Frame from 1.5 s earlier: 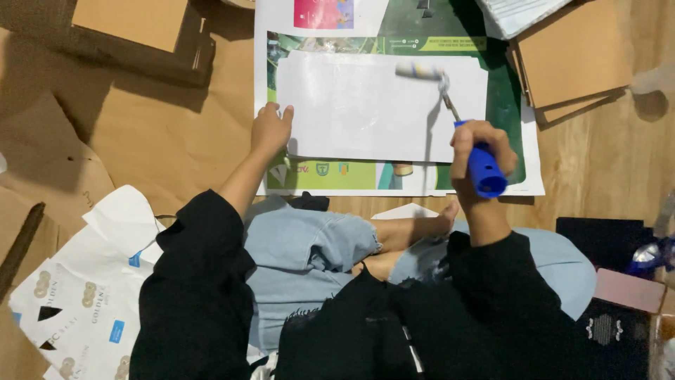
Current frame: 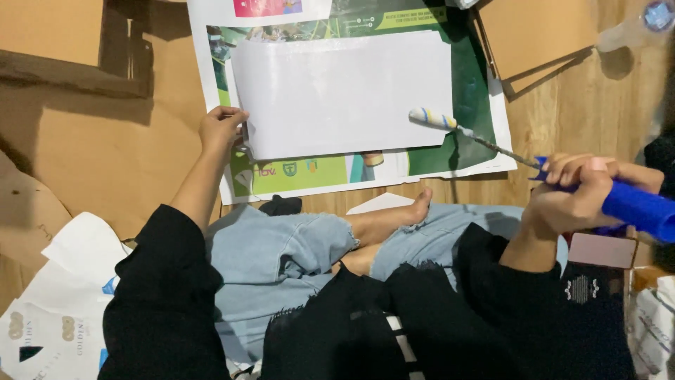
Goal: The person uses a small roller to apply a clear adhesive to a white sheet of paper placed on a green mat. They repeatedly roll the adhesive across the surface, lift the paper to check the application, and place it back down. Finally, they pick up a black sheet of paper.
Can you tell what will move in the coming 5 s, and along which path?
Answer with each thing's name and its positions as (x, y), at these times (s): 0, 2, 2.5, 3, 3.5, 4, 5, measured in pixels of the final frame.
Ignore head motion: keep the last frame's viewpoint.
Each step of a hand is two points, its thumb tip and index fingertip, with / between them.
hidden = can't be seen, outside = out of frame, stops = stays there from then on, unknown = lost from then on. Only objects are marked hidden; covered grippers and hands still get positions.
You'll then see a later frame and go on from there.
small paint roller with blue handle: (533, 165) hidden hidden (526, 127) (507, 1) outside hidden
white paper sheet: (343, 95) hidden hidden (156, 1) stops

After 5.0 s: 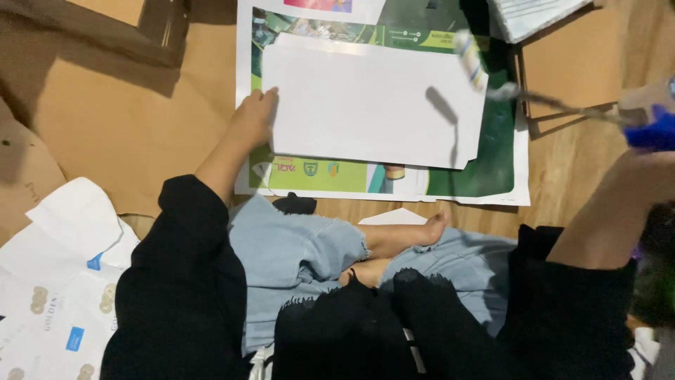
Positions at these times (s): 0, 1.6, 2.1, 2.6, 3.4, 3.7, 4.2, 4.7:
small paint roller with blue handle: hidden (566, 72) (463, 49) (613, 124) (520, 192) (537, 132) (537, 194) (573, 143)
left hand: (269, 122)/(275, 88) (256, 127)/(263, 122) (255, 129)/(259, 123) (258, 122)/(258, 118) (258, 121)/(260, 107) (267, 115)/(260, 102) (267, 102)/(264, 98) (267, 107)/(267, 101)

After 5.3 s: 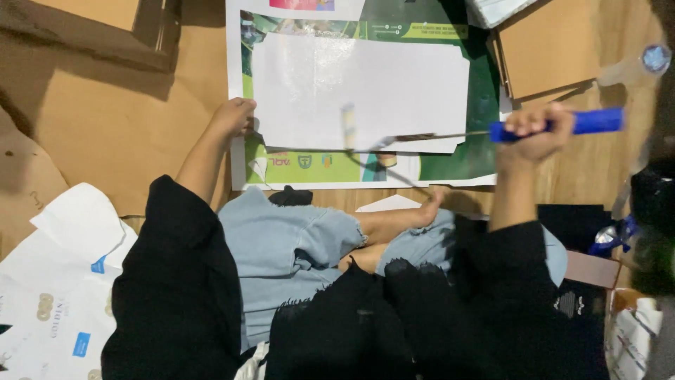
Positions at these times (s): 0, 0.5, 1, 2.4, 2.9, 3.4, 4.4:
small paint roller with blue handle: (480, 133) (518, 145) hidden (372, 108) (398, 91) (348, 58) (336, 148)
left hand: (255, 102)/(255, 104) (253, 99)/(254, 103) (254, 101)/(254, 104) (204, 70)/(209, 67) (206, 74)/(210, 70) (202, 74)/(176, 66) (208, 65)/(219, 66)
right hand: (557, 106)/(549, 123) (610, 124)/(594, 140) unknown

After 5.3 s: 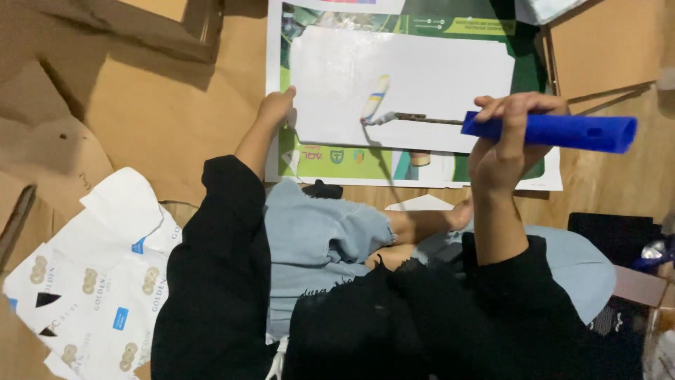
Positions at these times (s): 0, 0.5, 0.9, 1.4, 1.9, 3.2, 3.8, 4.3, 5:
small paint roller with blue handle: (464, 123) (613, 158) (563, 147) (482, 108) (481, 109) (484, 107) (532, 81) (520, 106) (437, 99)
white paper sheet with black back: (401, 91) (401, 91) (401, 91) (401, 91) (401, 91) (412, 90) stops
left hand: (289, 87)/(284, 102) (283, 95)/(280, 107) (286, 97)/(284, 107) (296, 102)/(282, 100) (297, 107)/(281, 99) (316, 93)/(307, 83) (315, 66)/(319, 52) (356, 70)/(350, 63) (386, 84)/(377, 74)
right hand: (519, 99)/(543, 99) outside (610, 170)/(648, 164) (488, 157)/(495, 162) (485, 159)/(491, 164) (487, 158)/(492, 163) (561, 111)/(567, 107) (541, 141)/(548, 135) (386, 156)/(386, 139)

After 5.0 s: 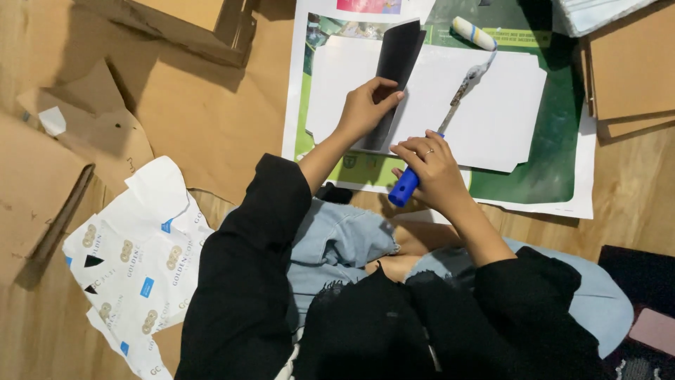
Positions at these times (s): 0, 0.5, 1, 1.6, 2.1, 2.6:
left hand: (402, 96)/(396, 85) (404, 143)/(408, 95) (406, 137)/(409, 104) (399, 124)/(399, 96) stops
right hand: (394, 167)/(394, 150) (405, 171)/(413, 170) stops

